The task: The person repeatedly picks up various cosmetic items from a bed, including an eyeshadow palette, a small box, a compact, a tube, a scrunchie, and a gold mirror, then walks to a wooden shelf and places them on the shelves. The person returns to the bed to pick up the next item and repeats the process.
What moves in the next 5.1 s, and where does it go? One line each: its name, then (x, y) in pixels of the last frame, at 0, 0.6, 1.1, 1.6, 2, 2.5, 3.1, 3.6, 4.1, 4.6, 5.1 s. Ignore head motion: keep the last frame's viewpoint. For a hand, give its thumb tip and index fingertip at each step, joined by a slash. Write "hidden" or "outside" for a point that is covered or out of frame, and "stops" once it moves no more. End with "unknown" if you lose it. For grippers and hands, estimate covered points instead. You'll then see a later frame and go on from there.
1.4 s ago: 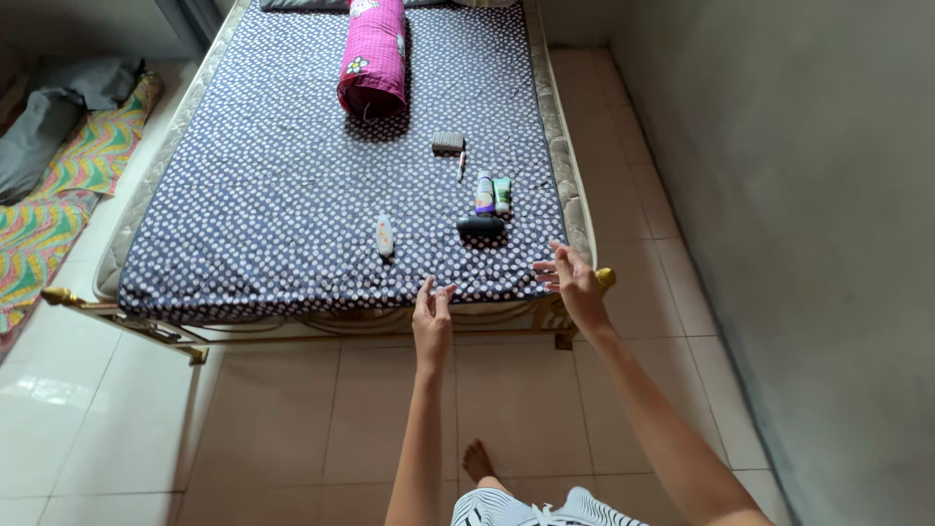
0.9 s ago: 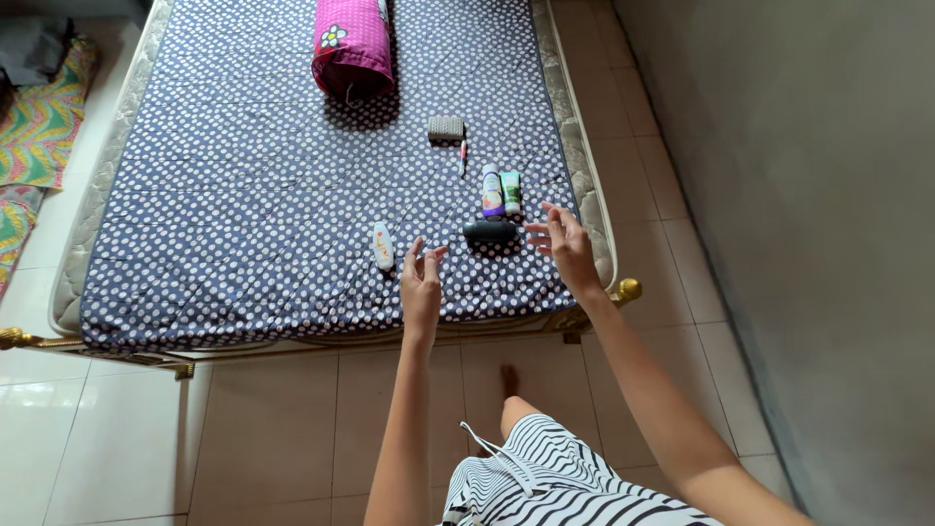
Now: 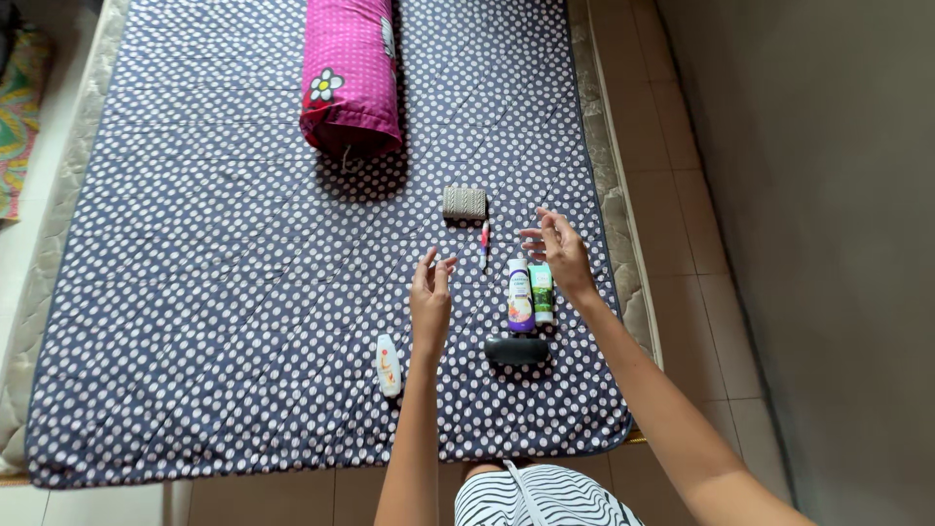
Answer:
beige woven-texture wallet: (465, 203) (465, 203) (465, 203) (473, 219) (472, 218) (487, 231) (526, 283) (603, 386) outside outside hidden
left hand: (440, 264)/(435, 250) (447, 213)/(443, 208) (456, 220)/(440, 217) (457, 227)/(454, 230) (448, 232)/(444, 231) (458, 245)/(464, 241) (488, 288)/(485, 272) (548, 359)/(550, 332) outside/(715, 517) outside outside
right hand: (546, 220)/(537, 210) (518, 191)/(514, 189) (505, 208)/(510, 206) (487, 224)/(489, 229) (490, 222)/(491, 223) (513, 235)/(512, 226) (564, 284)/(567, 261) (642, 399)/(650, 358) outside outside outside

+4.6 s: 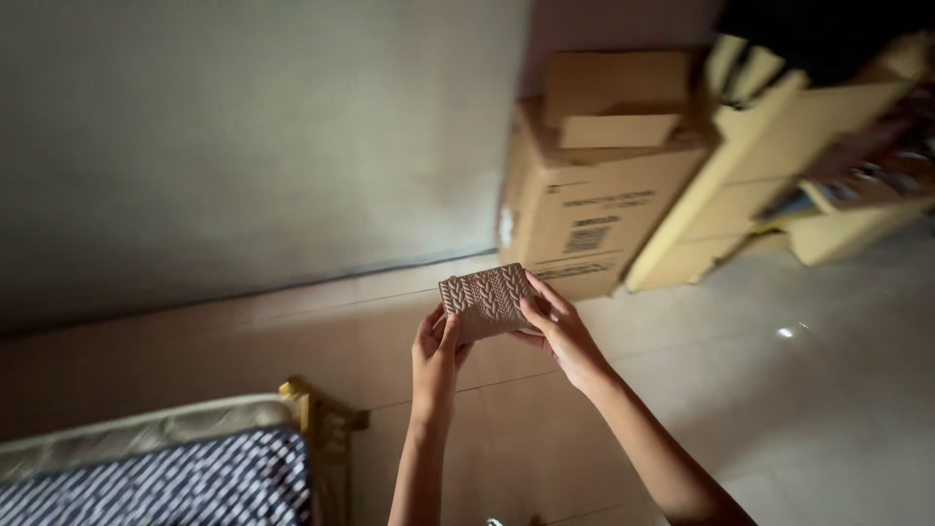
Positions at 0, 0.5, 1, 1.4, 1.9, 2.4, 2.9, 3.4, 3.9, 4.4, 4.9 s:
beige woven-texture wallet: (486, 301) (766, 222) (908, 151) outside outside outside outside outside outside outside outside
left hand: (451, 316)/(451, 302) (697, 235)/(691, 228) (839, 169)/(826, 175) outside/(923, 145) outside outside outside outside outside outside outside
right hand: (523, 301)/(521, 271) (780, 247)/(775, 224) outside outside outside outside outside outside outside outside outside

